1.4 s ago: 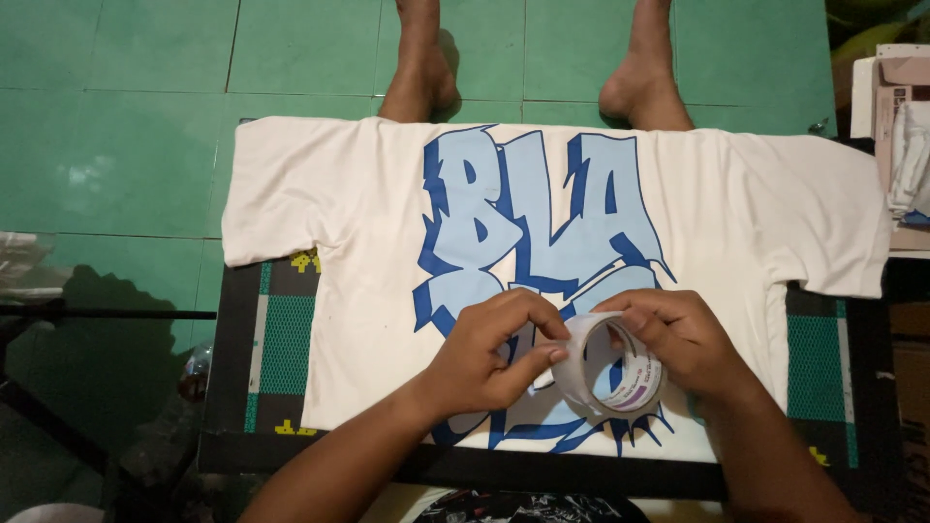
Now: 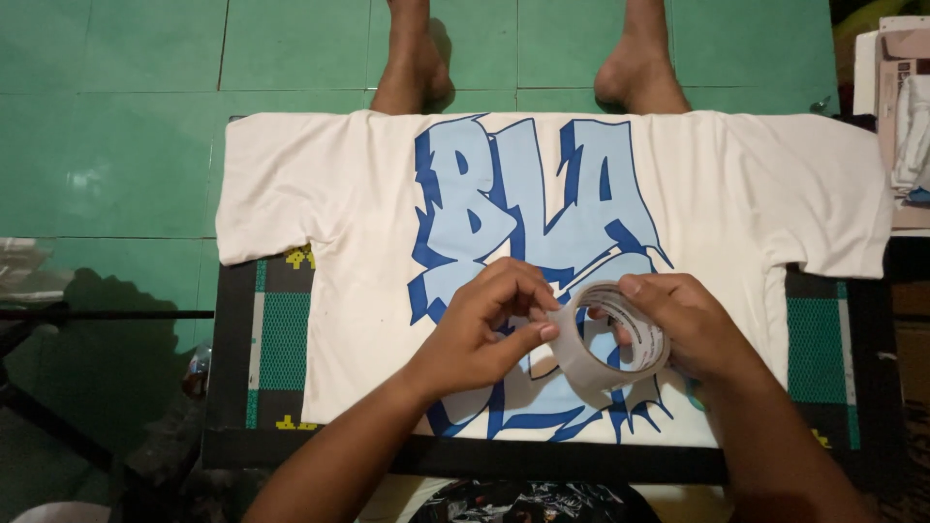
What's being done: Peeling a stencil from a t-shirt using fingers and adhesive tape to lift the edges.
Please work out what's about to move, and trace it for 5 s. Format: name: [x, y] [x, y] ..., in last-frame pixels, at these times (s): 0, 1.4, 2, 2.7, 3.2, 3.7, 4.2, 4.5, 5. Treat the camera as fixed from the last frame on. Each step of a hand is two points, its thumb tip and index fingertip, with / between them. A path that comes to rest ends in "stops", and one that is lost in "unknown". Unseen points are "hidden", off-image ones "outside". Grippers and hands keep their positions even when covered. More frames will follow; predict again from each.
roll of clear adhesive tape: [612, 341] [610, 343] [620, 307] [633, 274] [636, 297] [619, 292] [610, 292] [590, 297] [588, 296]
left hand: [554, 328]/[553, 310] [551, 335]/[549, 324] [542, 318]/[538, 312] [525, 307]/[518, 304] [514, 333]/[515, 334] [500, 339]/[500, 340] [475, 332]/[468, 333] [452, 321]/[457, 318] [448, 359]/[463, 316]
right hand: [628, 276]/[606, 321] [624, 280]/[602, 321] [658, 258]/[631, 301] [682, 246]/[649, 265] [680, 339]/[642, 236] [650, 321]/[631, 283] [648, 326]/[626, 276] [625, 327]/[612, 282] [622, 325]/[609, 277]

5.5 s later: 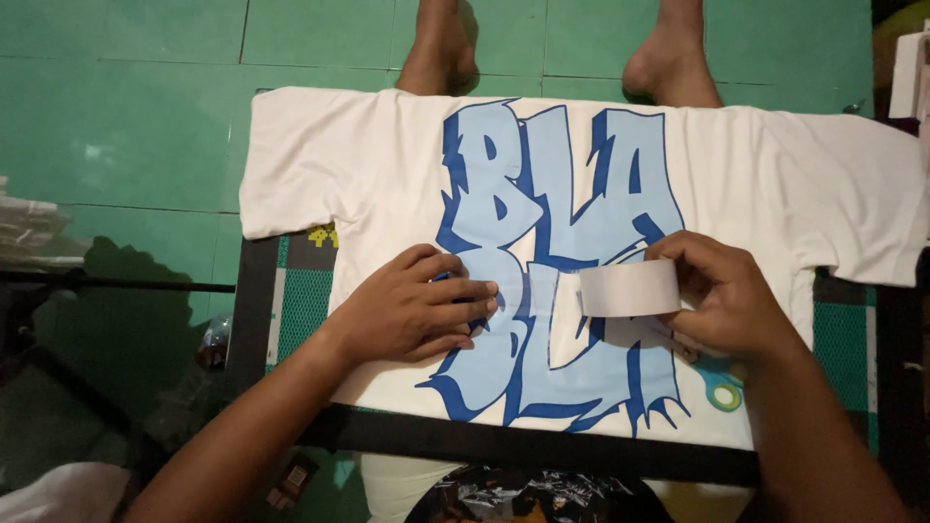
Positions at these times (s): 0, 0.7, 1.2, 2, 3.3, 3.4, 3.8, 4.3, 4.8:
left hand: [476, 341]/[493, 306] [478, 346]/[494, 307] [484, 340]/[491, 308] [485, 352]/[495, 292] [474, 351]/[490, 308] [472, 351]/[482, 308] [498, 311]/[487, 290] [504, 306]/[499, 285] [501, 309]/[494, 287]
right hand: [658, 325]/[649, 278] [671, 320]/[651, 274] [667, 322]/[647, 273] [656, 322]/[648, 275] [663, 320]/[645, 273] [666, 322]/[647, 274] [667, 323]/[647, 271] [669, 326]/[652, 273] [685, 321]/[661, 275]

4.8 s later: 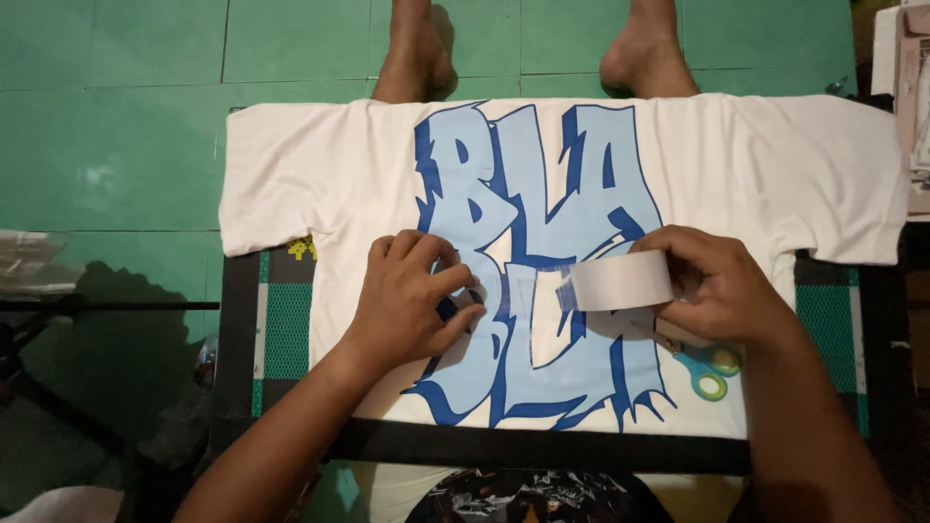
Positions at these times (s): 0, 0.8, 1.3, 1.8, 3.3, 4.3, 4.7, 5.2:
roll of clear adhesive tape: [622, 280] [667, 273] [641, 294] [617, 286] [610, 275] [607, 279] stops
left hand: [478, 308]/[469, 287] [484, 309]/[482, 280] [532, 327]/[556, 269] [485, 321]/[479, 315] [464, 282]/[476, 277] [462, 306]/[469, 278] stops
right hand: [662, 309]/[635, 265] [690, 292]/[678, 251] [660, 321]/[654, 268] [665, 304]/[629, 265] [637, 302]/[622, 256] [629, 298]/[617, 257] [640, 293]/[618, 259] [628, 304]/[620, 261]

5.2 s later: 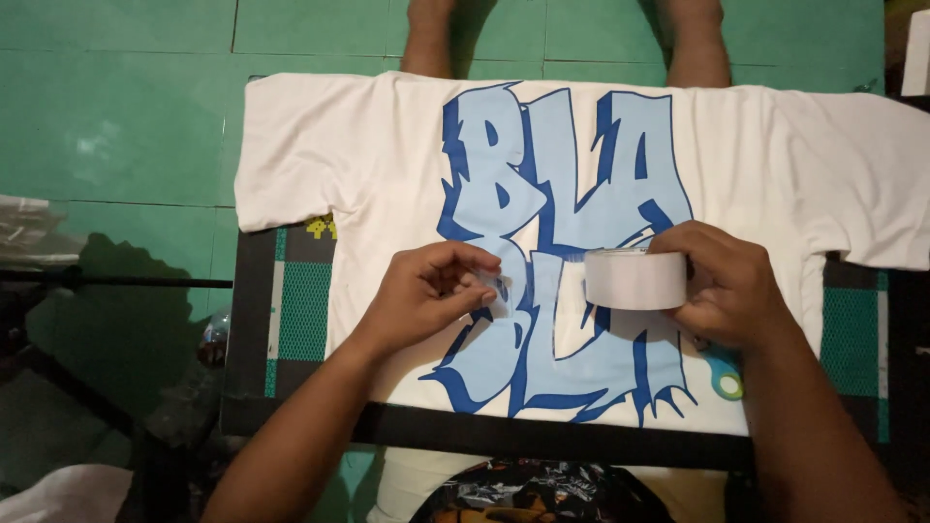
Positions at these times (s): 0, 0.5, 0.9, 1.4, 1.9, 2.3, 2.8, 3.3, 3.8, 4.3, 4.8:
left hand: [488, 296]/[498, 265] [481, 297]/[491, 261] [487, 299]/[493, 262] [488, 301]/[496, 263] [491, 309]/[501, 275] [494, 306]/[497, 275] [495, 306]/[485, 302] [496, 304]/[491, 298] [490, 302]/[487, 295] [482, 310]/[481, 294] [481, 316]/[488, 292]
right hand: [655, 303]/[652, 259] [652, 308]/[654, 262] [656, 311]/[651, 260] [660, 310]/[653, 262] [674, 313]/[664, 264] [675, 314]/[665, 263] [674, 315]/[667, 262] [672, 318]/[668, 264] [673, 318]/[666, 263] [677, 322]/[668, 266] [676, 327]/[663, 253]

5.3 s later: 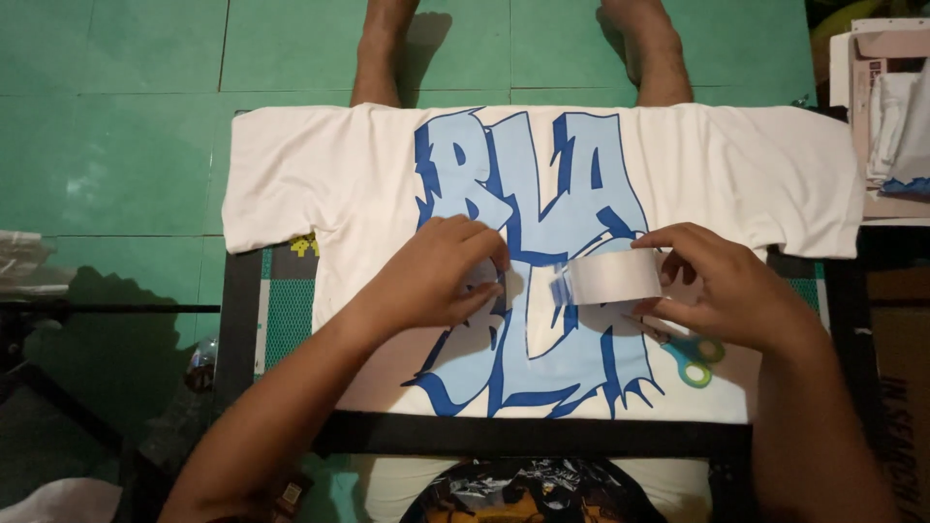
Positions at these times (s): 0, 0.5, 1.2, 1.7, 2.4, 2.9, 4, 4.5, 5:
roll of clear adhesive tape: [616, 276] [616, 280] [622, 279] [629, 283] stops
blue and green scissors: [679, 349] [679, 349] [679, 349] [684, 357] [660, 392] [612, 396] [589, 355] stops
left hand: [492, 291]/[500, 269] [501, 288]/[540, 263] [500, 290]/[584, 281] [514, 293]/[593, 285] [518, 288]/[594, 282] [524, 292]/[599, 281] [516, 293]/[598, 281] stops
right hand: [646, 320]/[640, 253] [659, 313]/[648, 250] [672, 303]/[651, 247] [699, 380]/[713, 365] [683, 424]/[667, 411] [625, 431]/[618, 436] [600, 389]/[601, 403] [603, 389]/[601, 402] [605, 382]/[601, 402]

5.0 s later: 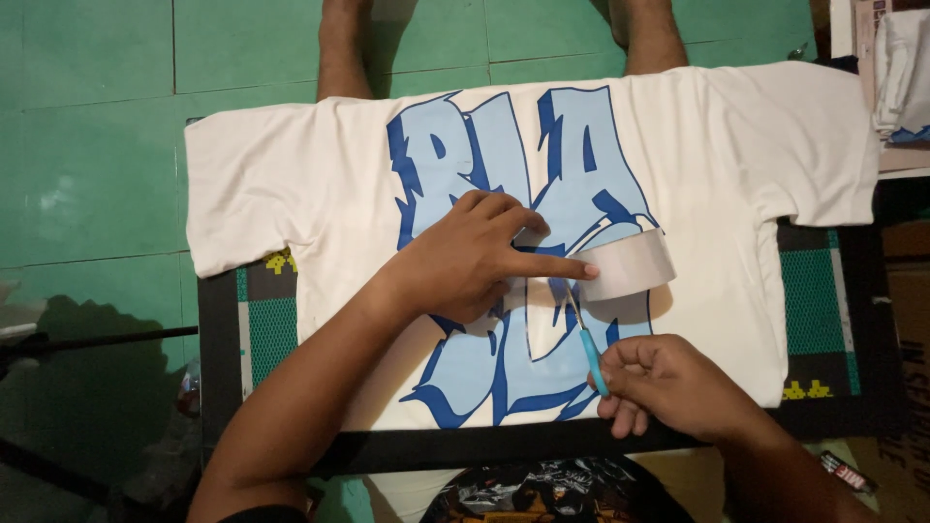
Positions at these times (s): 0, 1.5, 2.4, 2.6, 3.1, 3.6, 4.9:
roll of clear adhesive tape: [626, 264] [626, 266] [627, 266] [629, 267] [633, 266] [631, 261] [871, 348]
blue and green scissors: [589, 343] [579, 320] [580, 334] [585, 357] [827, 281] [798, 262] [798, 262]
strip of clear tape: hidden hidden [529, 294] [530, 295] [536, 293] [535, 292] [548, 296]
left hand: [505, 287]/[588, 268] [507, 282]/[587, 270] [503, 281]/[590, 269] [504, 281]/[593, 270] [494, 287]/[599, 267] [494, 288]/[600, 265] [523, 288]/[580, 228]
right hand: [604, 370]/[601, 390] [591, 344]/[591, 366] [595, 364]/[593, 378] [599, 393]/[603, 403] [835, 311]/[861, 298] [797, 296]/[822, 257] outside/[902, 376]

